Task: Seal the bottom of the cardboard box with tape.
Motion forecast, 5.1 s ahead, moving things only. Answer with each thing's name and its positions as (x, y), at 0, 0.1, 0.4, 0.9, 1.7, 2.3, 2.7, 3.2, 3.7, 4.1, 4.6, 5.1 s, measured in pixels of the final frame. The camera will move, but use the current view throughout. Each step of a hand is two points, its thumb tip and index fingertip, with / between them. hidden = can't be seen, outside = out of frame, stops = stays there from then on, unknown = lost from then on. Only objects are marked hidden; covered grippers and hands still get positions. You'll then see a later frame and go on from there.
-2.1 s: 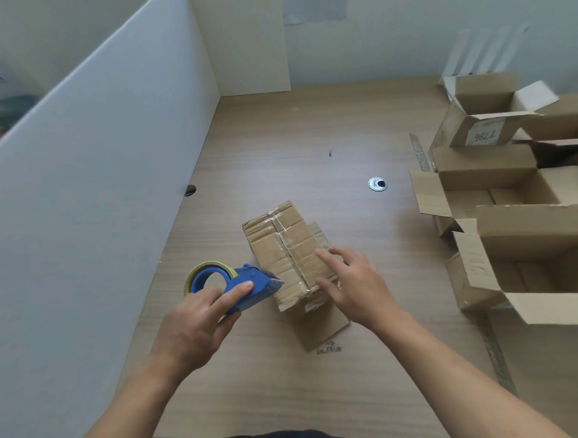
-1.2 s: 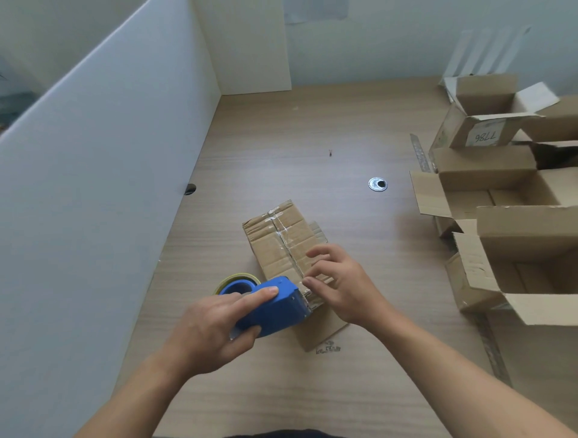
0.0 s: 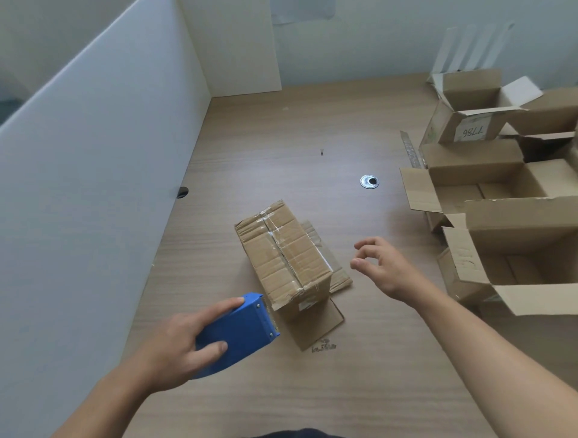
blue tape dispenser: (232, 336) (234, 339) (236, 338) (244, 332) (247, 333) (248, 333) (249, 332) (247, 336) (244, 337) (234, 340) (241, 325) (248, 330)
left hand: (223, 349)/(243, 298) (227, 346)/(248, 297) (232, 336)/(250, 296) (243, 325)/(262, 293) (246, 326)/(265, 295) (247, 325)/(266, 294) (249, 326)/(266, 293) (244, 332)/(259, 297) (240, 333)/(256, 296) (229, 339)/(244, 300) (238, 328)/(251, 287) (245, 332)/(248, 289)
right hand: (351, 263)/(354, 270) (348, 259)/(351, 267) (340, 256)/(344, 265) (330, 264)/(334, 269) (323, 276)/(327, 279) (320, 266)/(319, 256) (309, 272)/(322, 245) (288, 291)/(277, 280) (289, 289)/(279, 278) (288, 288)/(278, 280) (280, 291)/(275, 281) (272, 294)/(276, 282)

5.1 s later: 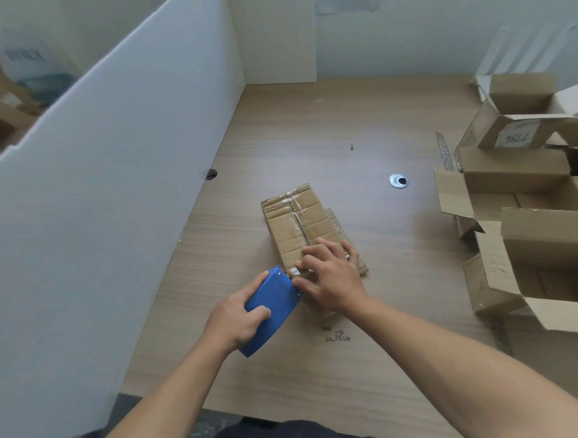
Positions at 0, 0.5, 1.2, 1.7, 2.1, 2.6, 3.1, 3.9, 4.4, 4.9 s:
blue tape dispenser: (268, 310) (263, 306) (232, 313) (244, 280) (234, 268) (231, 261) (240, 263) (248, 262) (264, 275) (266, 283)
small cardboard box with taped bottom: (305, 242) (305, 237) (309, 233) (297, 239) (306, 234) (316, 231) (325, 231) (303, 231) stops
left hand: (266, 311)/(271, 271) (262, 300)/(266, 265) (228, 311)/(234, 277) (238, 278)/(235, 244) (228, 268)/(222, 231) (229, 260)/(221, 222) (233, 262)/(228, 224) (248, 284)/(253, 247) (262, 295)/(273, 254) (257, 303)/(270, 259)
right hand: (295, 278)/(299, 268) (286, 271)/(297, 264) (293, 269)/(300, 256) (314, 276)/(294, 251) (301, 255)/(291, 233) (284, 260)/(294, 230) (305, 268)/(297, 234) (300, 249)/(298, 223) (298, 251)/(303, 255) (329, 256)/(334, 261)

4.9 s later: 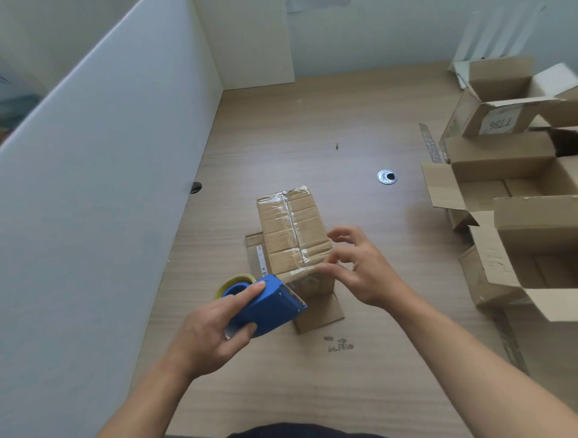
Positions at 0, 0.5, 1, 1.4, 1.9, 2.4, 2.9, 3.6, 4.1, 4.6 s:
blue tape dispenser: (260, 305) (244, 307) (238, 305) (242, 302) (244, 301) (244, 301) (246, 301) (240, 303) (220, 311) (235, 299)
left hand: (252, 326)/(262, 279) (232, 316)/(252, 273) (235, 294)/(261, 269) (243, 291)/(268, 270) (248, 289)/(273, 272) (246, 289)/(272, 271) (246, 290)/(272, 269) (238, 295)/(264, 271) (216, 305)/(241, 278) (237, 289)/(258, 268)
right hand: (323, 268)/(329, 272) (359, 253)/(366, 260) (343, 250)/(359, 263) (338, 255)/(349, 271) (336, 263)/(342, 276) (328, 266)/(341, 272) (327, 263)/(320, 243) (299, 274)/(287, 266) stops

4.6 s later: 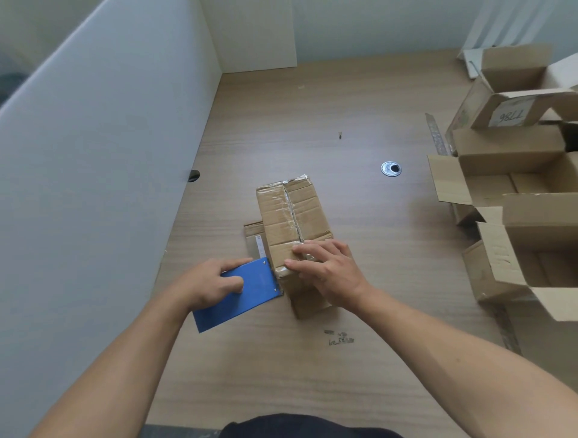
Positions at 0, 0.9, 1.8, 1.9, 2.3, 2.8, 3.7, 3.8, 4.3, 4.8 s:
blue tape dispenser: (237, 294) (214, 290) (208, 302) (208, 302) (207, 308) stops
small cardboard box with taped bottom: (296, 235) (299, 237) (292, 239) (292, 239) (292, 238) (293, 234) (306, 244) (307, 245) stops
left hand: (239, 283)/(260, 262) (228, 281)/(236, 273) (221, 312)/(209, 275) (221, 300)/(210, 270) (290, 270)/(293, 260) (271, 272)/(273, 265) (260, 266)/(255, 249) (274, 265)/(263, 246) (299, 269)/(292, 254) (289, 267)/(288, 255)
right hand: (300, 268)/(288, 262) (297, 268)/(286, 264) (296, 272)/(284, 254) (299, 270)/(293, 248) (312, 270)/(303, 257) (323, 270)/(314, 259) (299, 283)/(295, 269) (304, 265)/(299, 246) (310, 264)/(312, 244) (328, 250)/(337, 247)

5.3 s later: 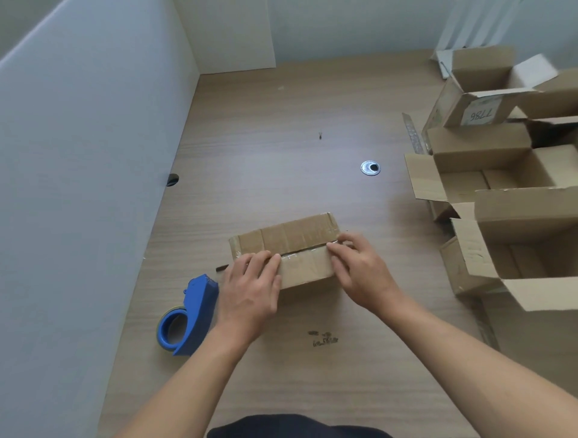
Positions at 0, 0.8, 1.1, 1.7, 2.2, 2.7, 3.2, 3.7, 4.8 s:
small cardboard box with taped bottom: (286, 255) (296, 255) (299, 245) (296, 240) (296, 240) (295, 240) (300, 242) (321, 246) (291, 262)
left hand: (275, 274)/(272, 258) (283, 268)/(285, 250) (297, 274)/(293, 254) (307, 285)/(304, 273) (295, 285)/(299, 276) (291, 284)/(293, 270) (231, 243)/(235, 234) (245, 265)/(254, 259) (231, 268)/(223, 254)
right hand: (334, 255)/(331, 246) (334, 250)/(345, 219) (325, 254)/(333, 229) (319, 276)/(313, 266) (330, 271)/(314, 262) (332, 270)/(317, 252) (379, 253)/(380, 238) (366, 247)/(383, 224) (325, 301)/(320, 278)

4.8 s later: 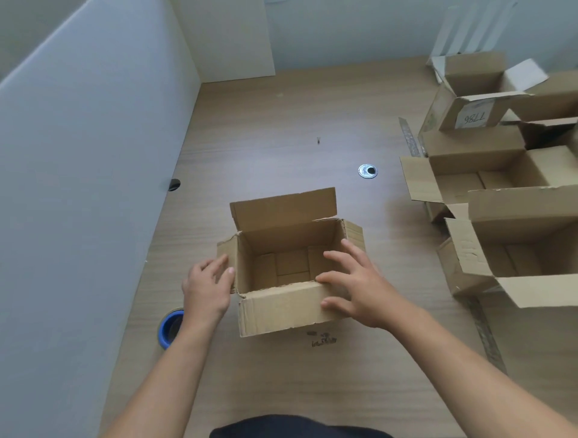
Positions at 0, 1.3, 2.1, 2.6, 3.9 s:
small cardboard box with taped bottom: (289, 262) (296, 283) (321, 283) (402, 388) outside
left hand: (231, 269)/(222, 255) (252, 256)/(258, 252) (257, 297)/(262, 283) (313, 381)/(316, 355) outside/(536, 413)
right hand: (321, 299)/(318, 278) (339, 310)/(332, 300) (335, 334)/(332, 316) (398, 432)/(399, 410) outside

